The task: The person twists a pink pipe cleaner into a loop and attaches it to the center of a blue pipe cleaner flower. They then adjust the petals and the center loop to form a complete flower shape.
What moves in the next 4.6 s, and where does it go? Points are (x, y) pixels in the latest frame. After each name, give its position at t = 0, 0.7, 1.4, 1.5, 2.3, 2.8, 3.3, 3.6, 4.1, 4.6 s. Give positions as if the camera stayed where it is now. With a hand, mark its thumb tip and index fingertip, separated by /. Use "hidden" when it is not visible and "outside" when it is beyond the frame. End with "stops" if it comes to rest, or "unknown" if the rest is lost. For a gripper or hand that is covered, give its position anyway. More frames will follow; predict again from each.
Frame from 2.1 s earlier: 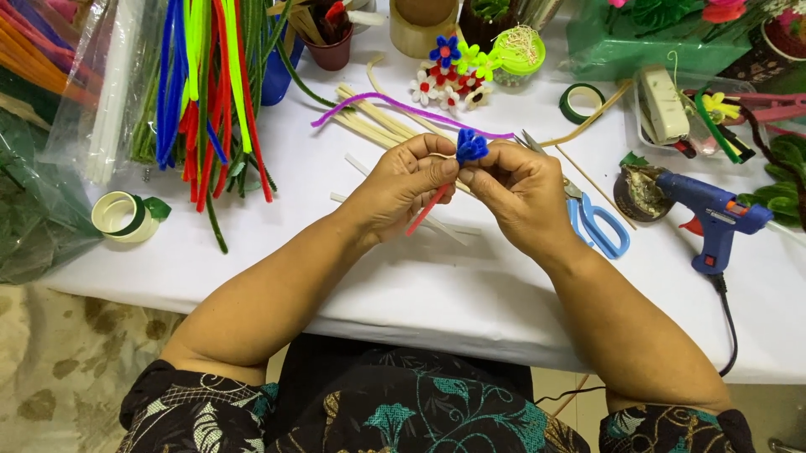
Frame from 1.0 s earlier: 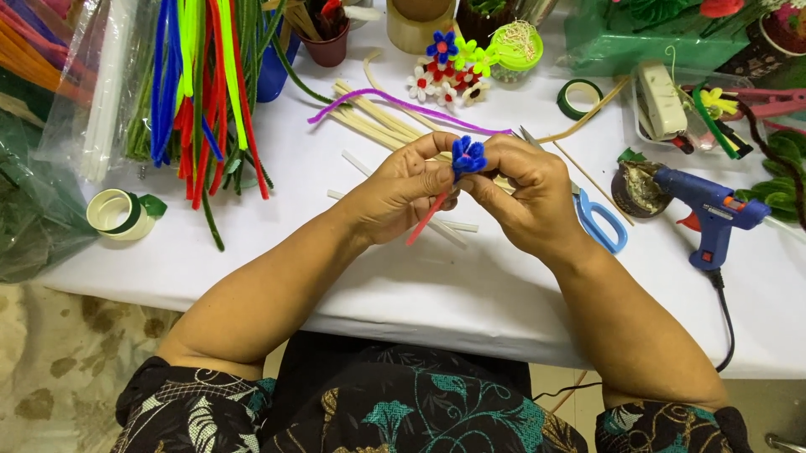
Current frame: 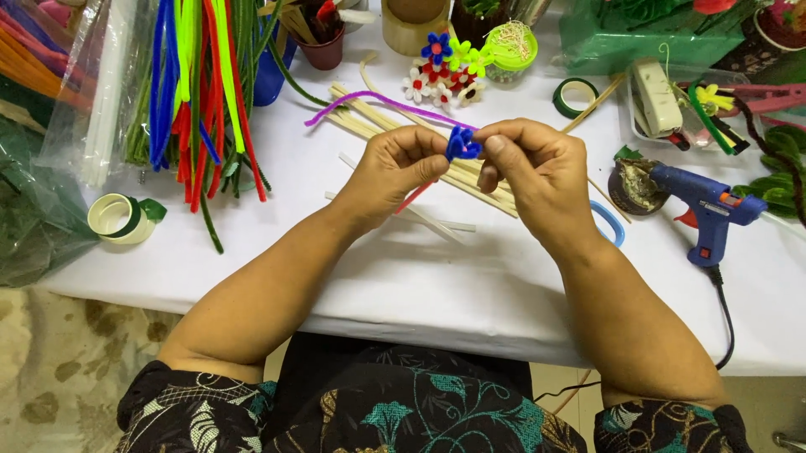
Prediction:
blue pipe cleaner flower with pink center and stem: (461, 145) (457, 173) (444, 162) (445, 164) (449, 176) (443, 174) (447, 166) (448, 176) (445, 183) (447, 161)
left hand: (452, 162)/(452, 151) (462, 172)/(457, 172) (447, 156)/(452, 151) (446, 155)/(451, 154) (445, 162)/(446, 162) (450, 168)/(445, 174) (446, 155)/(434, 162) (450, 177)/(458, 161) (445, 182)/(450, 178) (444, 167)/(443, 162)
right hand: (489, 142)/(475, 143) (469, 163)/(474, 153) (465, 163)/(466, 165) (463, 165)/(464, 172) (460, 177)/(455, 186) (457, 176)/(454, 185) (451, 172)/(454, 182) (454, 178)/(454, 184) (456, 183)/(458, 191) (455, 176)/(462, 179)

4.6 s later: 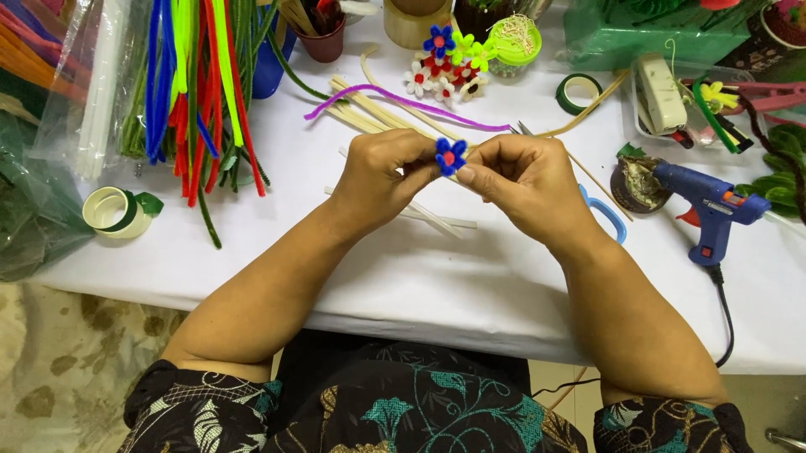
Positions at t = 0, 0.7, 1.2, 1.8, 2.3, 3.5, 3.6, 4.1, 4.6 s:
blue pipe cleaner flower with pink center and stem: (450, 157) (451, 174) (446, 156) (452, 169) (451, 159) (455, 179) (454, 180) (450, 167) (446, 161)
left hand: (447, 163)/(446, 158) (451, 172)/(456, 166) (454, 164)/(447, 161) (450, 162)/(453, 167) (447, 155)/(451, 150) (457, 171)/(462, 172) (456, 171)/(459, 175) (450, 162)/(451, 168) (448, 156)/(444, 159)

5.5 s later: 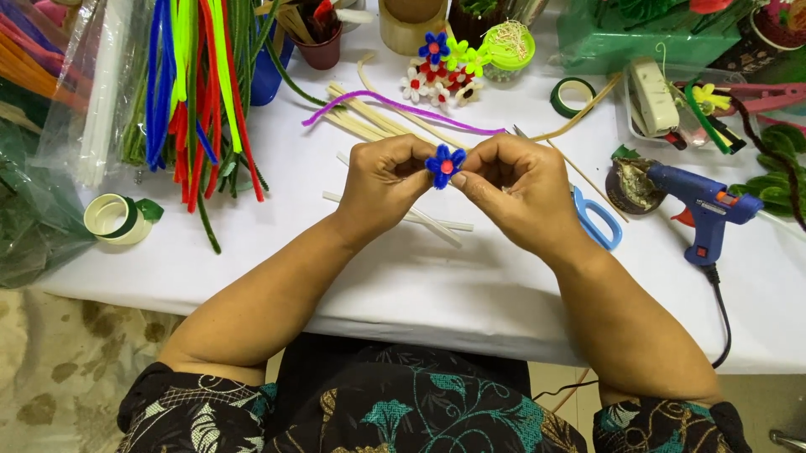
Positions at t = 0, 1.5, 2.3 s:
blue pipe cleaner flower with pink center and stem: (446, 166) (426, 127) (433, 138)
left hand: (447, 163)/(443, 167) (445, 147)/(444, 146) (438, 140)/(436, 133)
right hand: (456, 178)/(463, 175) (439, 170)/(443, 173) (471, 145)/(463, 134)

